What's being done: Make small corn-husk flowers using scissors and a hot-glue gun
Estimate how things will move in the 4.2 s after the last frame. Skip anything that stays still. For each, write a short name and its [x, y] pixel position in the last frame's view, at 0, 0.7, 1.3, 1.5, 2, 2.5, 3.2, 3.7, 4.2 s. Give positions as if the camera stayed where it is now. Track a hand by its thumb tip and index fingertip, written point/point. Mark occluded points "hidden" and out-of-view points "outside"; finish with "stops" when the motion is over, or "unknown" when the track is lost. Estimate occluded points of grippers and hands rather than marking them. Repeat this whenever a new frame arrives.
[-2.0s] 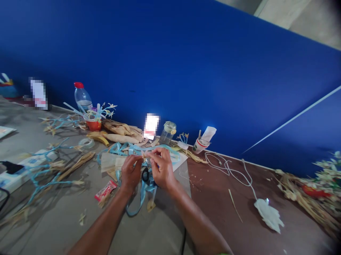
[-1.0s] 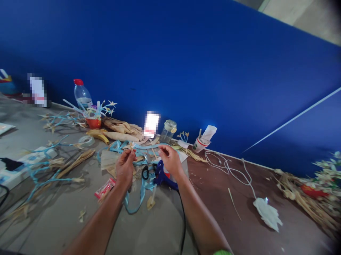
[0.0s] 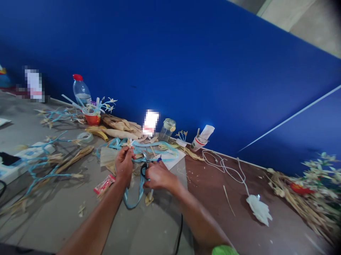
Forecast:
small corn-husk flower on a stem: [129, 144] [132, 144] [135, 144] [134, 145] [140, 150] [145, 151] [151, 151] [143, 145] [142, 146]
long light-blue ribbon: [140, 191] [147, 175] [172, 152] [164, 160] [148, 197] [162, 179] [146, 214] [137, 206] [138, 208]
left hand: [133, 149]/[131, 149] [135, 149]/[134, 149] [137, 150]/[136, 150] [137, 151]/[135, 151] [143, 156]/[144, 157] [148, 157]/[148, 159] [151, 156]/[150, 158] [144, 151]/[143, 152] [144, 152]/[144, 152]
right hand: [144, 185]/[149, 182] [166, 143]/[169, 146] [200, 130]/[188, 137] [180, 148]/[181, 154] [162, 189]/[166, 195] [192, 157]/[189, 161] [150, 187]/[151, 170] [161, 164]/[160, 164] [156, 183]/[158, 170]

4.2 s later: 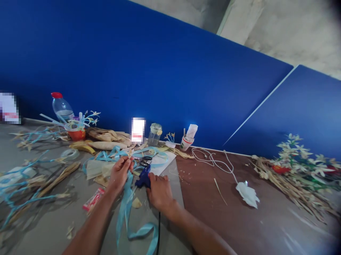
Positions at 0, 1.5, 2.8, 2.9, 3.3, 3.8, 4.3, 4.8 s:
small corn-husk flower on a stem: [129, 154] [132, 155] [135, 156] [136, 156] [136, 156] [138, 156] [134, 157] [133, 157]
long light-blue ribbon: [129, 216] [130, 224] [130, 225] [131, 226] [130, 226] [130, 226] [126, 219] [130, 214]
blue hot-glue gun: [144, 178] [167, 162] [168, 167] [168, 169] [169, 173] [166, 170] stops
right hand: [149, 188]/[149, 176] [171, 169]/[174, 162] [177, 176]/[175, 164] [178, 178]/[175, 166] [179, 181]/[176, 169] [164, 163]/[162, 159] [129, 172]/[131, 171] [136, 175]/[133, 168]

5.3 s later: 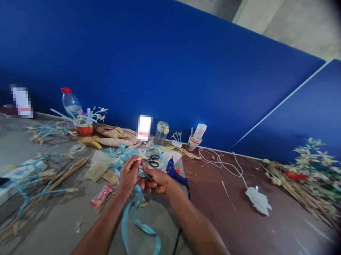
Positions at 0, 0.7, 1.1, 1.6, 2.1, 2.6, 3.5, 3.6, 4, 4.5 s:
small corn-husk flower on a stem: [141, 155] [143, 156] [146, 155] [145, 157] [143, 156] [147, 163] [146, 159] stops
left hand: [140, 161]/[141, 163] [143, 160]/[144, 161] [146, 162]/[145, 162] [146, 162]/[146, 161] [144, 164]/[141, 160] [146, 168]/[144, 167] [145, 167]/[144, 164] [145, 167]/[144, 163] [145, 166]/[143, 164] [146, 165]/[144, 164]
right hand: [141, 166]/[138, 180] [150, 165]/[149, 163] [149, 161]/[149, 165] [152, 160]/[151, 162] [149, 161]/[149, 164] [148, 164]/[148, 167] [149, 161]/[151, 166] [149, 161]/[150, 166] [151, 161]/[150, 164] [161, 154]/[161, 148]

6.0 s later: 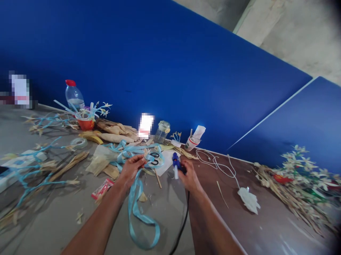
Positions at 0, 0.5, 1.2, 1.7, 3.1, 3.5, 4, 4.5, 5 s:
blue hot-glue gun: [177, 163] [168, 166] [160, 170] [158, 172] [156, 173] [157, 173] [156, 173] [159, 171] [159, 174]
right hand: [178, 170]/[177, 166] [163, 176]/[163, 169] [156, 179]/[156, 174] [155, 180]/[156, 178] [156, 181]/[156, 178] [155, 180]/[156, 178] [156, 180]/[156, 178] [156, 179]/[158, 181] [155, 180]/[158, 182]

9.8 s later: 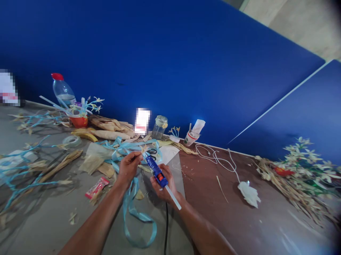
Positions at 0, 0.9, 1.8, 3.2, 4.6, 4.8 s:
small corn-husk flower on a stem: [143, 149] [144, 150] [144, 149] [136, 147] [146, 152] [146, 152]
left hand: [144, 157]/[143, 155] [142, 157]/[143, 156] [141, 156]/[142, 155] [137, 153]/[136, 152] [146, 158]/[146, 156] [145, 157]/[146, 156]
right hand: [153, 178]/[155, 179] [153, 177]/[155, 179] [152, 178]/[153, 180] [154, 179]/[155, 176] [146, 159]/[145, 157] [145, 159]/[147, 159]

